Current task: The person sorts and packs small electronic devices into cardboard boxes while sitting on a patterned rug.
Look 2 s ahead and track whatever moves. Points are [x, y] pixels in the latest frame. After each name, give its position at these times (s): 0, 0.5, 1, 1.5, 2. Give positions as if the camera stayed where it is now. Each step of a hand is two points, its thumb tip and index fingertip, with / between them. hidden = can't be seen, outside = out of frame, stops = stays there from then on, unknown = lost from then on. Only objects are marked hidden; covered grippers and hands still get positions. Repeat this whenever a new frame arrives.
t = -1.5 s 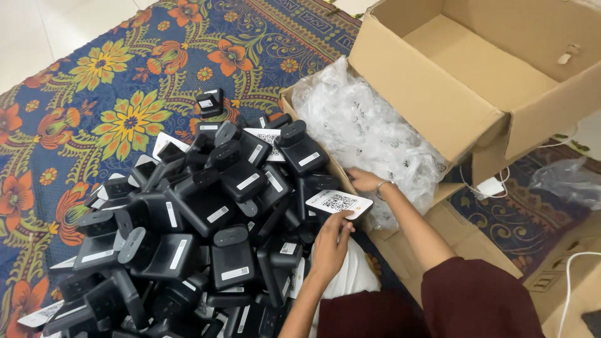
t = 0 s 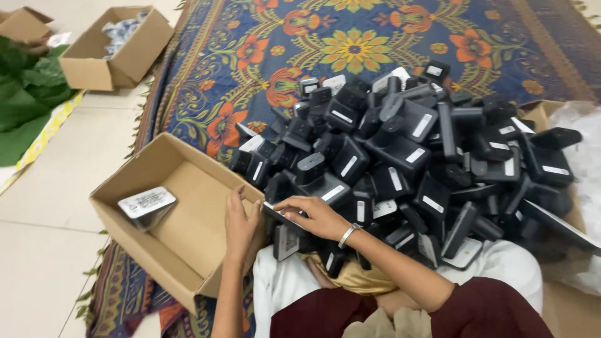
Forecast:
open shallow brown cardboard box: [177, 218] [178, 218] [177, 217] [194, 215] [190, 227]
black device with white QR code face: [147, 205] [147, 205] [147, 205] [154, 206] [190, 168]
left hand: [257, 203]/[242, 187] [241, 244]/[243, 239] [217, 237]/[213, 228] [163, 221]/[139, 205] [206, 192]/[175, 175]
right hand: [288, 216]/[277, 207] [246, 258]/[226, 240] [235, 242]/[243, 238] [254, 228]/[260, 226] [246, 227]/[247, 227]

